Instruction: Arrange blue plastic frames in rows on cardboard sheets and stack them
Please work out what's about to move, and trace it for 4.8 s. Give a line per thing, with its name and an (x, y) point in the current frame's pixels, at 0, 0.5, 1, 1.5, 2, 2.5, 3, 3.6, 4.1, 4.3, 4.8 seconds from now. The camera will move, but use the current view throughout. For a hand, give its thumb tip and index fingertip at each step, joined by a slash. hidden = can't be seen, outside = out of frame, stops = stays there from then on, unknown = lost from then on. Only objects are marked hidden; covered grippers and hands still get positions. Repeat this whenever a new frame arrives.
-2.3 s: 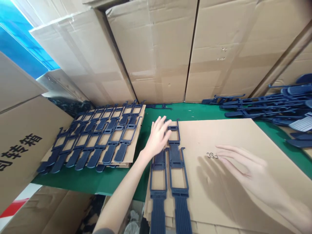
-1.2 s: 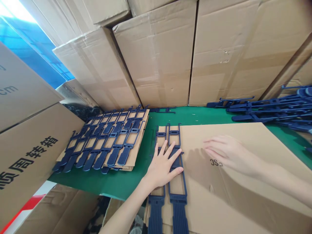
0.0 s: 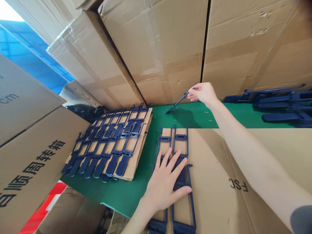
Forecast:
blue plastic frame with ribbed paddle: (181, 100) (171, 111) (209, 159) (215, 160) (212, 160) (203, 153) (202, 155) (199, 154) (203, 152) stops
blue plastic frame with ribbed paddle: (290, 118) (290, 118) (290, 118) (290, 118) (290, 118) (290, 118) (290, 118) (290, 118) (290, 118) (290, 118) (294, 104)
right hand: (188, 91)/(188, 93) (195, 81)/(197, 85) (212, 126)/(215, 129) (222, 128)/(221, 127) (221, 140)/(226, 138) (202, 136)/(200, 137) (201, 138)/(198, 138) (202, 130)/(202, 129) (293, 117)/(289, 94) (301, 119)/(289, 92) (285, 107)/(282, 95)

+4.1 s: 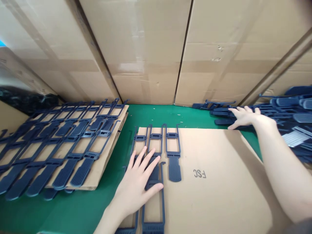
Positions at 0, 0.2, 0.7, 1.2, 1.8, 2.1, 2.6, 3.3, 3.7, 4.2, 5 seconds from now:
blue plastic frame with ribbed paddle: (173, 151) (173, 151) (173, 151) (173, 151) (173, 151) (173, 151) (173, 151) (173, 151) (182, 159) (183, 158) (179, 149)
blue plastic frame with ribbed paddle: (229, 114) (229, 114) (228, 112) (207, 114) (207, 115) (207, 111) (199, 116) (213, 159) (227, 186) (229, 168) (229, 168)
blue plastic frame with ribbed paddle: (232, 122) (232, 122) (232, 115) (212, 119) (207, 122) stops
left hand: (161, 184)/(162, 158) (158, 181)/(162, 157) (157, 179)/(162, 156) (156, 178)/(162, 156) unknown
right hand: (231, 124)/(229, 109) (235, 126)/(229, 107) (227, 117)/(226, 108) (202, 121)/(201, 113) (213, 118)/(211, 116) (215, 112)/(212, 113) (213, 108)/(210, 105) (193, 124)/(187, 127) (196, 150)/(195, 153) (187, 148)/(192, 144) (181, 134)/(178, 132)

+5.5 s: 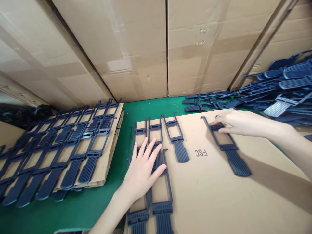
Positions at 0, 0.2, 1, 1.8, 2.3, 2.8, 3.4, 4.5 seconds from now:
blue plastic frame with ribbed paddle: (227, 144) (228, 147) (195, 173) (182, 176) (190, 177) (192, 181) (190, 189) (189, 192)
left hand: (164, 165)/(162, 145) (165, 165)/(162, 143) (176, 147)/(181, 135) (178, 138)/(180, 142) (175, 141)/(175, 147) (170, 150)/(174, 153) (166, 149)/(169, 147) (169, 150)/(168, 150)
right hand: (217, 128)/(212, 126) (221, 130)/(216, 129) (195, 145)/(190, 142) (191, 151)/(185, 149) (184, 156)/(186, 153) (189, 159)/(191, 143) unknown

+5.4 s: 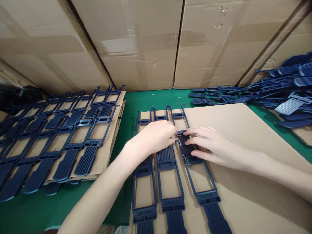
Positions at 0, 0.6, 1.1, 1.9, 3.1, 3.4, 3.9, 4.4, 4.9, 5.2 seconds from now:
blue plastic frame with ribbed paddle: (208, 101) (208, 101) (208, 101) (208, 101) (208, 101) (208, 100) (220, 80) (214, 127) (210, 128) (206, 130)
left hand: (173, 140)/(174, 139) (158, 159)/(172, 129) (158, 157)/(172, 130) (160, 157)/(172, 129) (198, 156)/(196, 132) (198, 155)/(197, 134) (198, 155)/(197, 134) (198, 154)/(197, 134) (198, 155)/(197, 133) (198, 154)/(198, 131)
right hand: (193, 152)/(187, 147) (191, 164)/(182, 154) (190, 166)/(181, 155) (189, 166)/(180, 157) (209, 102)/(207, 100) (206, 104)/(205, 99) (224, 84)/(223, 79) (233, 127)/(225, 132) (211, 134)/(207, 133) (207, 134)/(202, 134)

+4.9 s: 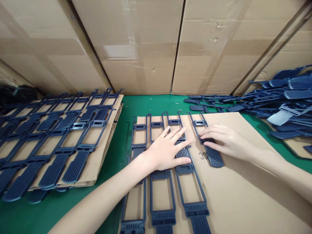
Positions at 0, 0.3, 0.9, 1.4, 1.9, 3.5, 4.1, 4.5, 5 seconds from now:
blue plastic frame with ribbed paddle: (205, 136) (201, 138) (198, 136) stops
blue plastic frame with ribbed paddle: (207, 109) (207, 109) (207, 109) (207, 108) (205, 108) (224, 118) (220, 135) (216, 154) (221, 180)
right hand: (206, 142)/(202, 141) (202, 142)/(197, 142) (198, 136)/(195, 136) (205, 110)/(207, 110) (203, 110)/(203, 108) (236, 115)/(237, 115) unknown

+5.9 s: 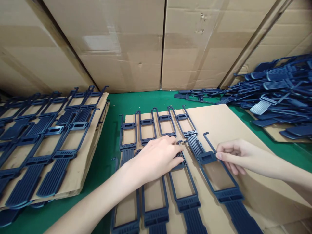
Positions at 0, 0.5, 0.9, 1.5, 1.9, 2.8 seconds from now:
blue plastic frame with ribbed paddle: (223, 185) (220, 188) (218, 189) (213, 188) stops
left hand: (182, 158)/(182, 153) (181, 163)/(182, 154) (179, 164)/(182, 153) (179, 165)/(182, 155) (177, 167)/(183, 148) (176, 170)/(182, 144)
right hand: (212, 157)/(223, 165) (209, 158)/(225, 173) (210, 160)/(225, 175) (208, 159)/(222, 172) (206, 149)/(197, 138) (200, 158)/(189, 144)

